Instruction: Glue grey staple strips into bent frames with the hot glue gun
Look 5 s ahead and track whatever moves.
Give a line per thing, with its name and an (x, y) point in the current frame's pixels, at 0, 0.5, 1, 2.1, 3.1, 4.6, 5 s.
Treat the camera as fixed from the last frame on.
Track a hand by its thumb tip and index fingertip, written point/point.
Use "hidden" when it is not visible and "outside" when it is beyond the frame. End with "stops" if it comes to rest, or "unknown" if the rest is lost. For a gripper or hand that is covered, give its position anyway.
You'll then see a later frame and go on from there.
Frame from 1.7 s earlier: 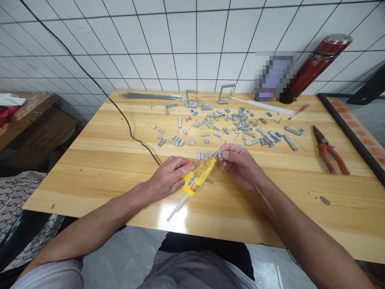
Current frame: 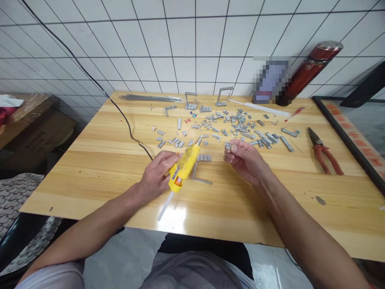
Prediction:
yellow hot glue gun: (183, 168) (183, 153) (143, 138) (145, 144) (147, 142) (143, 145) (134, 149)
small grey staple strip piece: (228, 147) (227, 148) (219, 157) (219, 165) stops
left hand: (182, 170)/(186, 159) (173, 159)/(179, 145) (130, 145)/(136, 136) (131, 147)/(140, 141) (131, 142)/(138, 140) (124, 147)/(133, 145) (116, 149)/(125, 147)
right hand: (230, 148)/(230, 148) (227, 148)/(229, 147) (220, 158)/(222, 158) (219, 165)/(222, 166) stops

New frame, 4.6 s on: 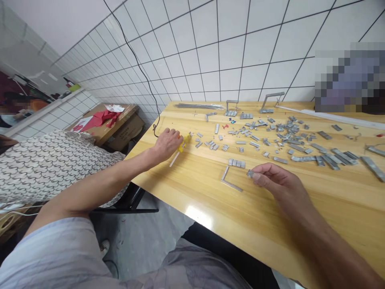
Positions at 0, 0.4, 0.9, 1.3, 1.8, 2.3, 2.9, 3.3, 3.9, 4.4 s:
yellow hot glue gun: (184, 143) (177, 146) (182, 149) (218, 165) (230, 171) (225, 165) (224, 163) (224, 163) (225, 165) (230, 175)
small grey staple strip piece: (250, 174) (250, 173) (254, 172) (260, 170) (267, 166) (261, 168) (258, 182) (258, 184) (270, 171) (266, 161)
left hand: (171, 143)/(177, 142) (166, 143)/(172, 143) (171, 146)/(178, 145) (200, 163)/(214, 157) (225, 177)/(229, 164) (221, 170)/(227, 161) (220, 169)/(224, 160) (220, 169)/(224, 160) (219, 170)/(226, 162) (222, 179)/(230, 166)
right hand: (249, 174)/(252, 175) (249, 173)/(253, 174) (253, 172)/(255, 173) (262, 169)/(263, 170) (271, 167)/(271, 167) (262, 166)/(262, 168) (263, 178)/(259, 178) (262, 188)/(262, 181) (269, 172)/(270, 170) (265, 162)/(265, 164)

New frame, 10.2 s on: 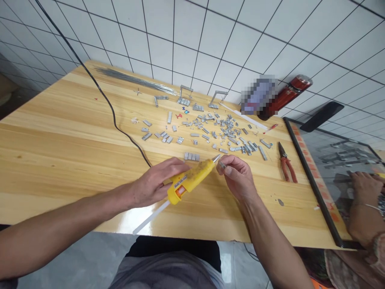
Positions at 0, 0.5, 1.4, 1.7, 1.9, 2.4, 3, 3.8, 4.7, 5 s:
yellow hot glue gun: (191, 179) (192, 176) (120, 122) (123, 127) (126, 130) (125, 136) (159, 158) (195, 184) stops
small grey staple strip piece: (223, 166) (222, 163) (213, 169) (211, 170) (211, 171) (210, 172) (217, 165) (219, 165) stops
left hand: (183, 188)/(194, 172) (183, 186)/(195, 171) (119, 135)/(121, 124) (114, 137)/(122, 128) (113, 140)/(121, 130) (112, 144)/(120, 133) (149, 168)/(155, 153) (183, 186)/(194, 175) (179, 186)/(194, 177) (178, 184)/(194, 178)
right hand: (224, 168)/(222, 166) (222, 167)/(223, 164) (215, 172)/(214, 170) (213, 173)/(213, 172) (213, 173)/(212, 173) (212, 174)/(212, 173) (217, 167)/(215, 164) (223, 168)/(218, 163) stops

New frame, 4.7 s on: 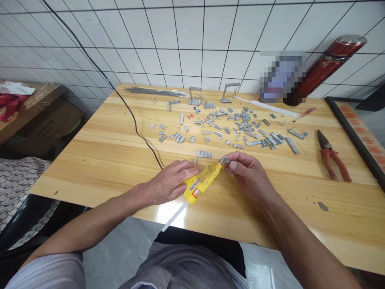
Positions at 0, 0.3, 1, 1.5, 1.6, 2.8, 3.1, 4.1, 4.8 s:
yellow hot glue gun: (202, 181) (202, 182) (202, 184) (203, 187) (204, 188) (148, 139) (146, 145) (141, 142) (141, 142)
small grey staple strip piece: (227, 161) (227, 162) (226, 162) (225, 162) (225, 162) (216, 165) (217, 165) (219, 170) (220, 173)
left hand: (189, 181)/(202, 173) (188, 180)/(202, 174) (189, 182)/(204, 175) (192, 187)/(205, 177) (192, 188)/(206, 179) (137, 146)/(143, 138) (134, 151)/(141, 143) (154, 150)/(154, 148) (219, 173)/(211, 178)
right hand: (228, 163)/(225, 159) (229, 163)/(225, 160) (227, 164)/(224, 161) (227, 164)/(224, 162) (227, 164)/(224, 162) (214, 167)/(217, 166) (215, 167)/(217, 165) (220, 174)/(219, 170) (222, 177)/(219, 173)

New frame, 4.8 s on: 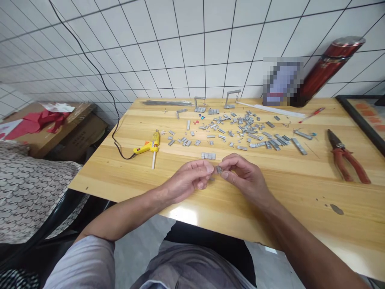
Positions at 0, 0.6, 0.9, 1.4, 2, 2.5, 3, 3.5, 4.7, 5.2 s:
left hand: (216, 167)/(212, 174) (218, 169)/(213, 175) (219, 167)/(214, 174) (217, 171)/(210, 177) (213, 166)/(210, 170) (209, 170)/(207, 173) (210, 168)/(207, 173) (206, 170)/(207, 176) (209, 165)/(207, 168) (211, 169)/(208, 172)

